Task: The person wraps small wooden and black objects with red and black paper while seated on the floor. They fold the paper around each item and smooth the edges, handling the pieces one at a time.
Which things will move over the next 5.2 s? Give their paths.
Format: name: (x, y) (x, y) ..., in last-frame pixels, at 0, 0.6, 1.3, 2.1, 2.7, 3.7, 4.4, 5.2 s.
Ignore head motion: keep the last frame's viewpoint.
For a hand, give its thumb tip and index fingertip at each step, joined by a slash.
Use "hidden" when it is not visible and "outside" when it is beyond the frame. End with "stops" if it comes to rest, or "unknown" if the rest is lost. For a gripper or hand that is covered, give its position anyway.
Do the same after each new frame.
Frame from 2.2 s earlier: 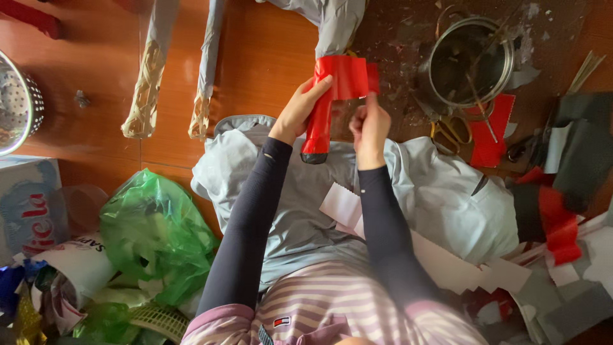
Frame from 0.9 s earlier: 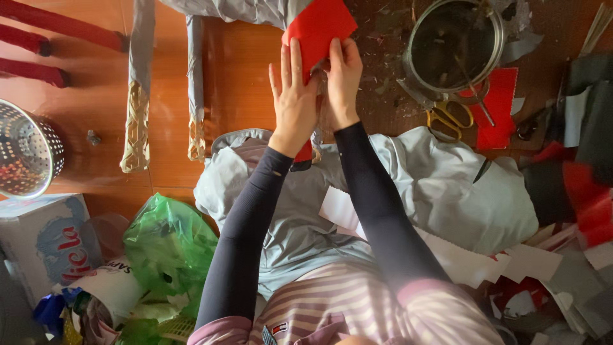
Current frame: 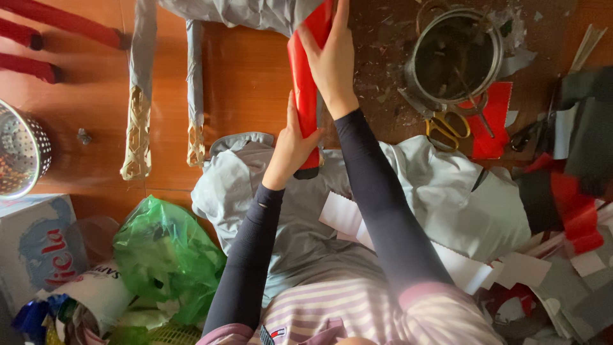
paper-covered bamboo horse figure: (268, 13) (260, 16) (283, 23) outside outside (281, 47) (110, 154) (110, 154)
red paper strip with white back: (306, 58) (304, 61) (328, 63) (345, 51) stops
black paper sheet: hidden hidden hidden (496, 188) (499, 174) (501, 194) (262, 204) (262, 152)
left hand: (321, 129)/(286, 89) (315, 137)/(310, 114) (169, 144)/(150, 131) (253, 155)/(254, 149) (216, 156)/(204, 142) (215, 91)/(216, 92) (227, 210)/(246, 182) (243, 188)/(246, 169)
right hand: (308, 25)/outside (304, 17)/outside (331, 118)/(336, 94) (515, 173)/(518, 171) (500, 181)/(535, 179) (484, 199)/(490, 188) (258, 195)/(254, 181) (245, 187)/(237, 163)

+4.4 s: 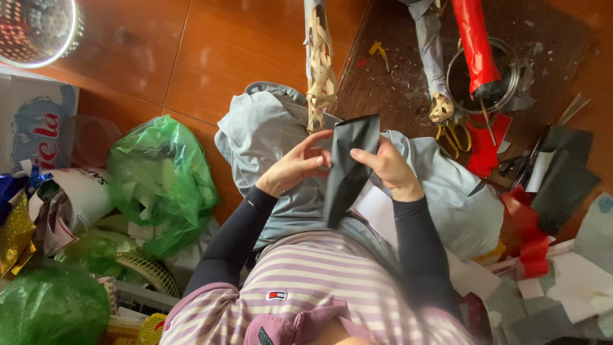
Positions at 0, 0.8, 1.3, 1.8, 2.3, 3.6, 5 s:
paper-covered bamboo horse figure: (421, 14) (421, 14) (421, 14) (421, 14) (421, 14) (288, 44) (287, 47)
black paper sheet: (349, 163) (366, 110) (323, 123) (306, 128) (290, 95) (306, 97) (296, 97)
left hand: (318, 156)/(332, 134) (332, 139)/(335, 122) (286, 120)/(295, 114) (273, 116)/(290, 114) (283, 112)/(293, 96) (308, 75)/(289, 60) (305, 76)/(308, 73)
right hand: (355, 153)/(351, 137) (333, 139)/(337, 112) (352, 116)/(355, 101) (352, 117)/(365, 79) (323, 93)/(325, 86) (321, 74)/(317, 71) (304, 89)/(302, 63)

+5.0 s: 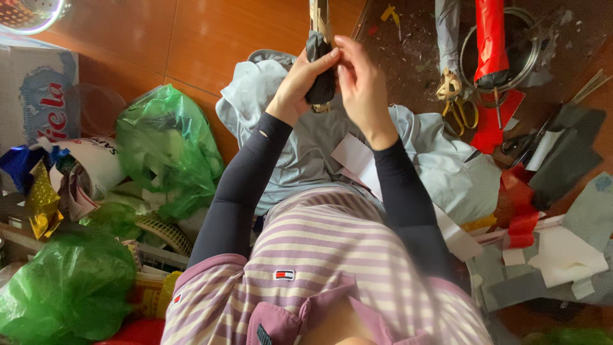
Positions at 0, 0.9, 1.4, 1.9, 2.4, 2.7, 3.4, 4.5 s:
paper-covered bamboo horse figure: (320, 19) outside outside outside outside outside (330, 11) (337, 6)
black paper sheet: (321, 75) (322, 82) (326, 77) (329, 77) (331, 78) (334, 76) (322, 100) (332, 97)
red paper strip with white back: (359, 161) (376, 176) (435, 155) (495, 169) (485, 156) (483, 130) (395, 102) (384, 60)
left hand: (334, 52)/(336, 46) (329, 51)/(333, 45) (331, 45)/(340, 39) (333, 46)/(340, 44) (334, 47)/(344, 54) (333, 42)/(343, 56) (294, 83)/(307, 73) (306, 73)/(310, 77)
right hand: (335, 69)/(335, 38) (373, 165)/(379, 153) (440, 128)/(449, 129) (487, 63)/(494, 59) (458, 52)/(471, 31) (393, 58)/(391, 32) (330, 88)/(315, 76) (371, 67)/(374, 58)

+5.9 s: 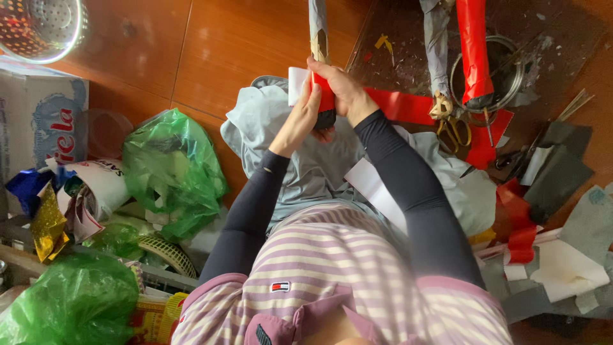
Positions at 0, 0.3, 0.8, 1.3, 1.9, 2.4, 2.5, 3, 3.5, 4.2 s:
paper-covered bamboo horse figure: (319, 24) (334, 20) outside outside outside outside outside outside outside outside
black paper sheet: (325, 120) (329, 125) hidden hidden (305, 137) stops
red paper strip with white back: (378, 102) (329, 96) (309, 65) (348, 71) (353, 69) (272, 54) (277, 33) (362, 41) (327, 54) (292, 39)
left hand: (314, 90)/(312, 75) (314, 96)/(279, 63) (378, 13)/outside (316, 87)/(288, 54) (322, 93)/(301, 59) (266, 37)/(231, 6) outside (347, 63)/(357, 25) (315, 68)/(300, 44) (284, 10)/outside
right hand: (314, 62)/(307, 74) (325, 68)/(317, 72) (307, 91)/(326, 68) (328, 84)/(322, 79) (309, 63)/(303, 70) (298, 63)/(298, 61) (301, 64)/(310, 54) (323, 68)/(325, 70) (331, 67)/(323, 71) (313, 36)/(310, 37)

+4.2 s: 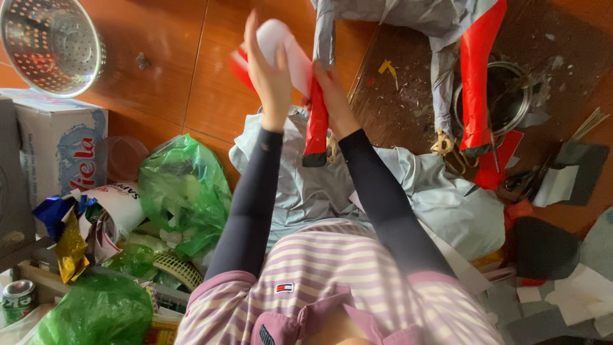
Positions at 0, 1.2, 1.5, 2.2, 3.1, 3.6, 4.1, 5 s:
paper-covered bamboo horse figure: (402, 11) outside outside outside outside (424, 8) (411, 8) outside
red paper strip with white back: (297, 69) (317, 84) (313, 78) (326, 41) (328, 84) (326, 86) (322, 90) (319, 85)
wooden glue stick: (494, 149) (494, 149) (494, 149) (494, 149) (494, 149) (501, 132) (440, 137) (325, 58)
left hand: (289, 45)/(258, 21) (332, 82)/(310, 48) (295, 41)/(256, 9) (327, 49)/(307, 26) (321, 10)/outside (321, 6)/outside (319, 4)/outside (308, 35)/outside
right hand: (316, 65)/(313, 67) (313, 45)/(307, 51) (310, 41)/(312, 41) (339, 49)/(333, 58) (350, 41)/(353, 22) (485, 155)/(501, 137) (430, 154)/(432, 146) (350, 88)/(348, 75)

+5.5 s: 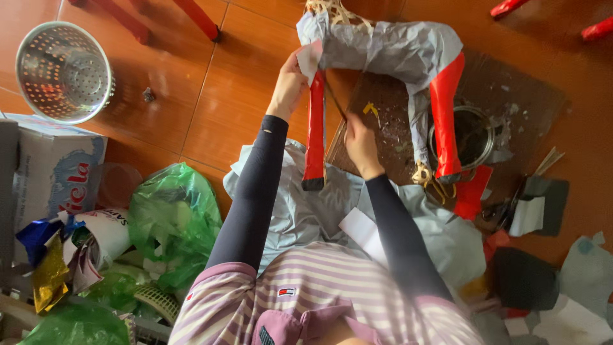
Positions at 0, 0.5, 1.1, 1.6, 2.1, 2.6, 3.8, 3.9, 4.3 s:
paper-covered bamboo horse figure: (383, 48) (388, 65) (384, 56) (380, 47) (379, 46) (381, 51) (277, 79) (297, 74) (338, 73)
black paper sheet: (312, 184) (312, 184) (312, 184) (312, 184) (312, 184) (312, 184) (365, 208) (356, 199) (357, 201)
red paper strip with white back: (315, 120) (318, 116) (318, 119) (315, 119) (317, 125) (317, 116) (369, 139) (371, 133) (369, 152)
wooden glue stick: (335, 100) (428, 172) hidden hidden hidden hidden hidden hidden hidden
left hand: (305, 80)/(310, 49) (312, 58)/(317, 47) (304, 53)/(322, 50) (325, 69)/(310, 58) (327, 78)/(308, 53) (280, 124)/(274, 115) (268, 172)/(281, 136) (288, 186)/(303, 153) (350, 157)/(349, 144)
right hand: (353, 125)/(350, 112) (428, 182)/(424, 178) (340, 120)/(335, 119) (332, 74)/(328, 76) (319, 62)/(320, 65) (326, 117)/(304, 126) (377, 211)/(368, 174) (376, 201)/(367, 178) (415, 219)/(416, 218)

